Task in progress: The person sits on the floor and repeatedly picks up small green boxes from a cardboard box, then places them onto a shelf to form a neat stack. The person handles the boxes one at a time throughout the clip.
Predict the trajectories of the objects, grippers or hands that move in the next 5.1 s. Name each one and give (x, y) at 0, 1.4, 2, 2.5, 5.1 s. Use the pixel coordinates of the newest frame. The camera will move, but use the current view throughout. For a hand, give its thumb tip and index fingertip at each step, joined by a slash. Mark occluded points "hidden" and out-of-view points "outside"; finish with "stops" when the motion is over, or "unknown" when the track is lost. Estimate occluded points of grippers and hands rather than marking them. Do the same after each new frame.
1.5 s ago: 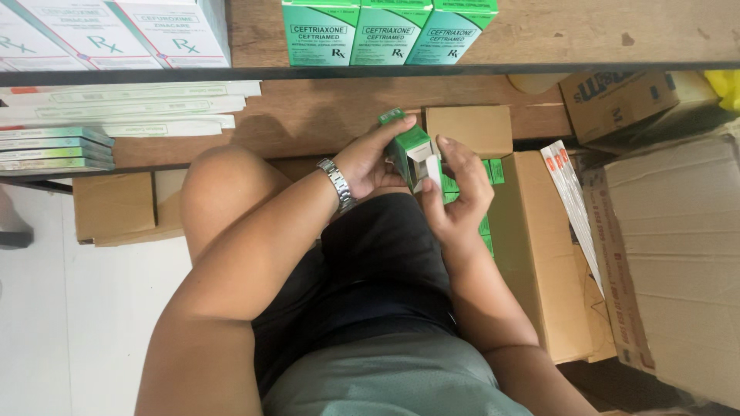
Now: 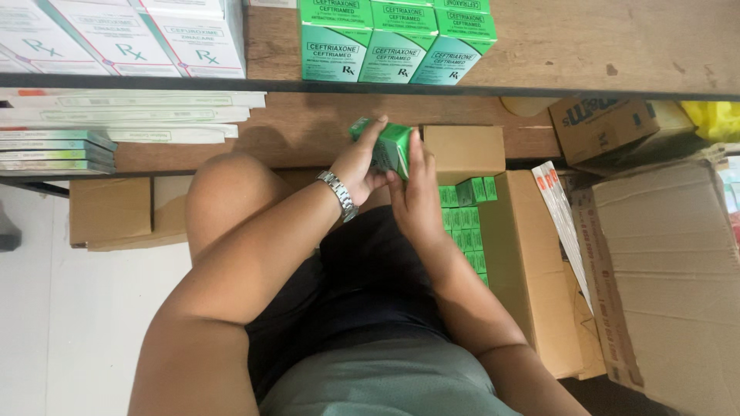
green ceftriaxone box: (385, 146) (395, 143) (380, 129) (378, 125) hidden
left hand: (384, 117)/(400, 131) (379, 111)/(399, 127) (354, 102)/(386, 111) (353, 102)/(363, 108) (363, 106)/(394, 130)
right hand: (394, 174)/(418, 134) (426, 171)/(432, 171) (414, 165)/(419, 146) (419, 159)/(415, 155) unknown

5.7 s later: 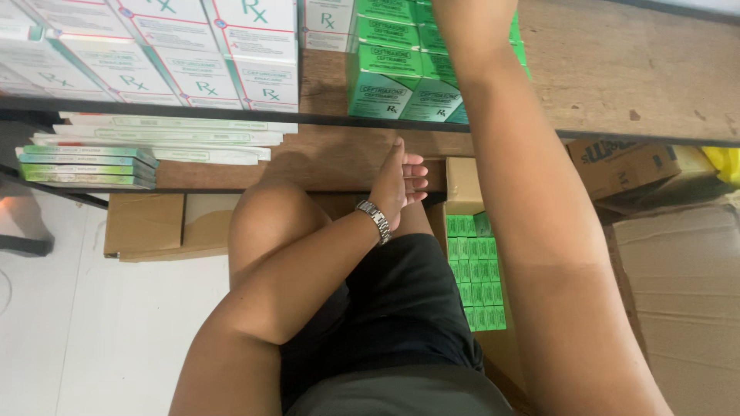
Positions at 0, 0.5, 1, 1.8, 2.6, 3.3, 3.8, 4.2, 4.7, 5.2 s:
green ceftriaxone box: (493, 222) (493, 222) (493, 222) (490, 219) (448, 197) (434, 202) (445, 210) (434, 208) (434, 206) (456, 200)
left hand: (398, 142)/(421, 163) (393, 138)/(416, 159) (384, 150)/(406, 172) (397, 163)/(410, 184) (438, 175)/(430, 179) (430, 178)/(414, 175) (438, 183)/(437, 190) (432, 183)/(421, 187) (432, 177)/(426, 184) (411, 158)/(440, 187)

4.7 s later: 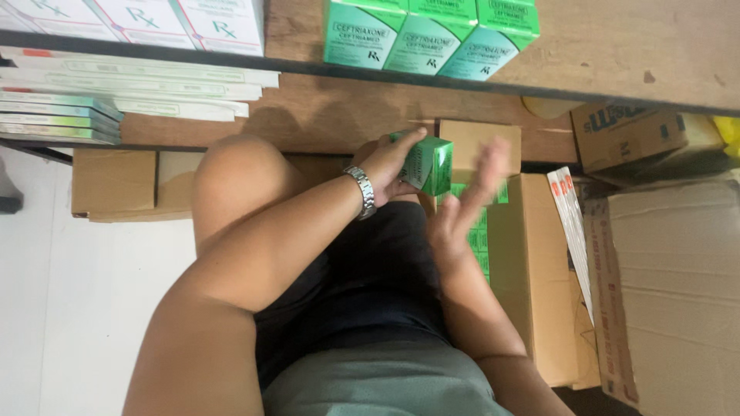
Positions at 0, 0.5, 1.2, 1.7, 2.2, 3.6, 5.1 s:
green ceftriaxone box: (423, 163) (446, 155) outside outside stops
green ceftriaxone box: (502, 192) (502, 192) (502, 192) (502, 192) (502, 192) (498, 177) (419, 148)
left hand: (422, 129)/(416, 138) (399, 107)/(432, 142) (421, 117)/(431, 152) (423, 117)/(432, 154) (424, 122)/(435, 154) (444, 149)/(427, 152) (417, 121)/(409, 113)
right hand: (448, 192)/(493, 147) (458, 170)/(492, 147) outside unknown

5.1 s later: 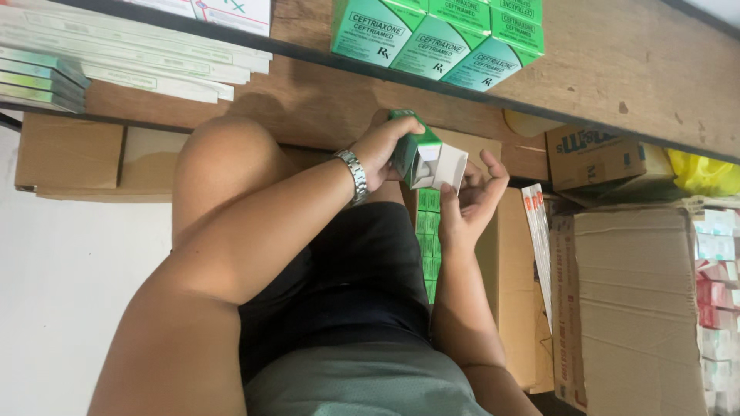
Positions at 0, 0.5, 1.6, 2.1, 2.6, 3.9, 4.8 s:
green ceftriaxone box: (416, 151) (411, 148) outside hidden hidden hidden hidden
left hand: (419, 125)/(409, 117) (414, 121)/(397, 121) (408, 107)/(402, 110) (411, 107)/(403, 112) (385, 117)/(369, 122) (388, 129)/(386, 135) (385, 131)/(375, 129)
right hand: (442, 185)/(485, 157) (426, 170)/(444, 144) outside unknown

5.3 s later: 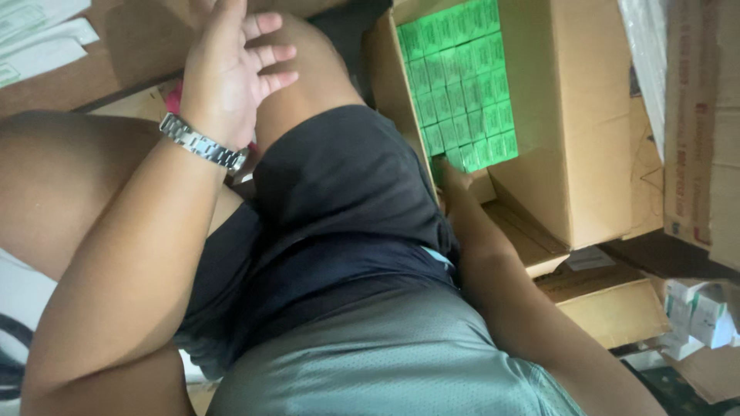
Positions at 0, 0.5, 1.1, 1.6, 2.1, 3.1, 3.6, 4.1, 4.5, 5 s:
green ceftriaxone box: (441, 170) (487, 164) (300, 38) (298, 55) (310, 60) hidden hidden hidden hidden hidden
left hand: outside (336, 26)/outside outside outside outside/(329, 9) outside outside outside/(315, 21) (242, 14)/(293, 34) (252, 25)/(293, 35)
right hand: (438, 156)/(449, 171) (492, 142)/(491, 133) (359, 82)/(364, 34) (370, 89)/(377, 56) (352, 105)/(354, 61) unknown

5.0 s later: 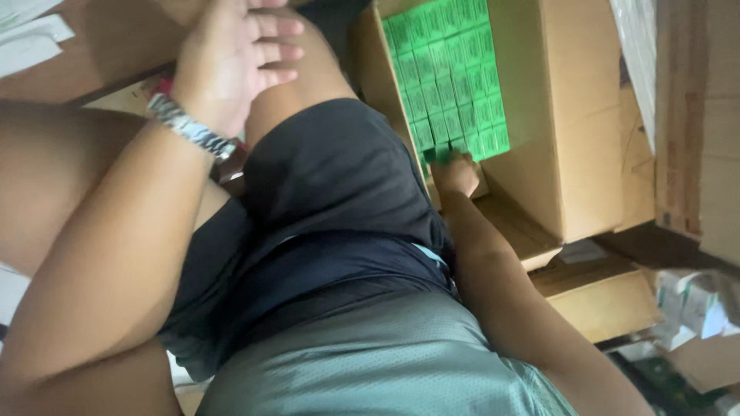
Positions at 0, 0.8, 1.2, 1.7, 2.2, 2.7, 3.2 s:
green ceftriaxone box: hidden (432, 154) (430, 156) (454, 45) (317, 43) (321, 66) (326, 63)
left hand: outside/(282, 7) outside outside outside outside outside outside/(356, 12)
right hand: (436, 162)/(450, 158) (425, 156)/(423, 162) (420, 156)/(418, 165) (506, 48)/(479, 22) (361, 90)/(355, 11) (403, 95)/(389, 22) (371, 94)/(371, 15)

